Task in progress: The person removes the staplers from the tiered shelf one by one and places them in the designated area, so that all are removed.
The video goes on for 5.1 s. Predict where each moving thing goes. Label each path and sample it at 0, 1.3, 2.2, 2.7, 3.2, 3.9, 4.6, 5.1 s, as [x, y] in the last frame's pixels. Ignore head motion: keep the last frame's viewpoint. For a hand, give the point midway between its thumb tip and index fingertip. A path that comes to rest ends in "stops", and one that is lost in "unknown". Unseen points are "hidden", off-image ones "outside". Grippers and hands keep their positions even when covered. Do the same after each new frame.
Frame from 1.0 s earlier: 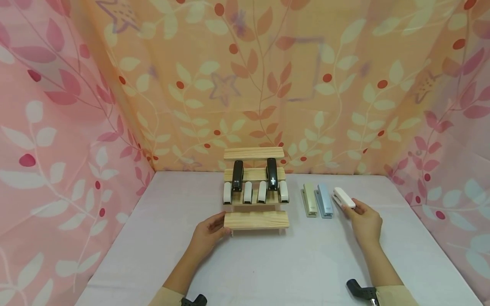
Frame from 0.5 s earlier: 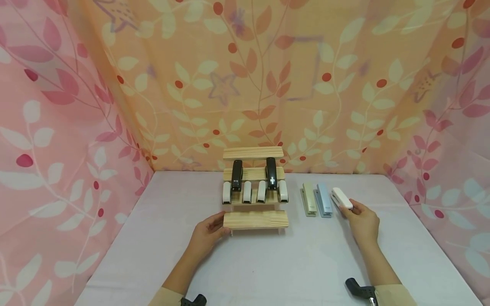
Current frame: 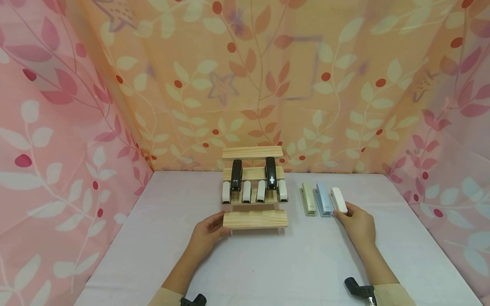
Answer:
black stapler: [270, 173] [270, 173] [270, 173] [270, 173] [271, 172] [272, 172] [277, 168] [292, 169]
right hand: [341, 208] [335, 196] [288, 185] [273, 180] [268, 179] [271, 179] [281, 173] [298, 177]

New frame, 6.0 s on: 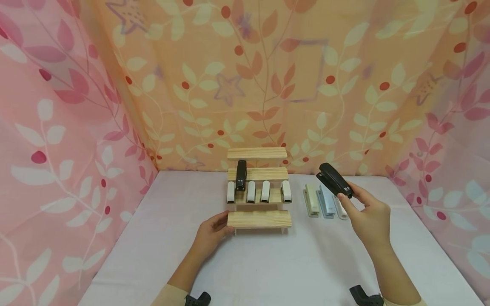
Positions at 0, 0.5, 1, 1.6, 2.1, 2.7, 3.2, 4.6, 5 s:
black stapler: [335, 180] [349, 183] [361, 185] [366, 191] [362, 197] [360, 201] [358, 202] stops
right hand: [343, 189] [357, 191] [369, 191] [373, 196] [368, 202] [367, 206] [364, 210] [364, 209] [358, 197]

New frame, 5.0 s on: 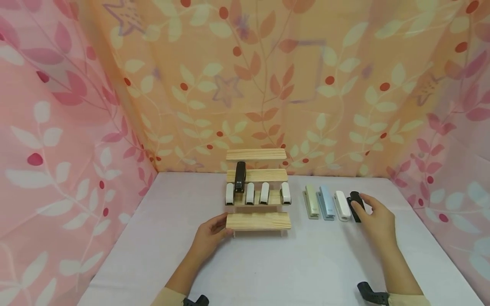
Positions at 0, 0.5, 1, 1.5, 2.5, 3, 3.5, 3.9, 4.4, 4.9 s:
black stapler: [240, 176] [240, 176] [240, 176] [240, 176] [240, 176] [240, 176] [241, 175] [241, 175] [247, 169] [270, 170]
right hand: [358, 198] [324, 184] [294, 180] [266, 180] [238, 181] [235, 179] [236, 180] [241, 179] [251, 175] [276, 177]

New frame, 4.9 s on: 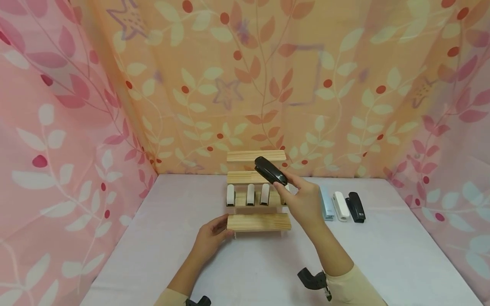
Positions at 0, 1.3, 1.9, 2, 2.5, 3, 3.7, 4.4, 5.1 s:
black stapler: [270, 171] [368, 184] [385, 193] [385, 196] [380, 203] [376, 205] stops
right hand: [277, 177] [378, 193] [395, 199] [395, 202] [389, 207] [385, 211] [383, 216] [384, 209] [355, 187]

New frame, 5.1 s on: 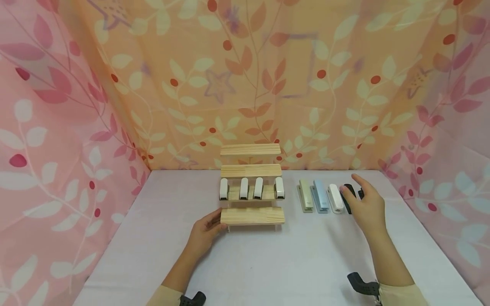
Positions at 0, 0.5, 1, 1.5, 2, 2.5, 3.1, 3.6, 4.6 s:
small white stapler: [279, 188] [279, 188] [279, 188] [279, 188] [280, 188] [280, 188] [292, 187] [313, 198] [316, 217]
right hand: [349, 180] [309, 181] [285, 187] [279, 191] [278, 191] [280, 191] [294, 190] [316, 202] [319, 219]

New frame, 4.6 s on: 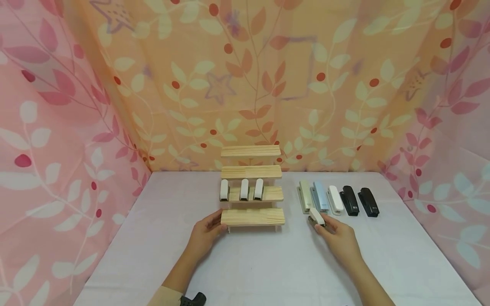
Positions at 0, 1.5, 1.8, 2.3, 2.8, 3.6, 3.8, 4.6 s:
right hand: [319, 220] [315, 223] [315, 211] [295, 189] [270, 188] [259, 193] stops

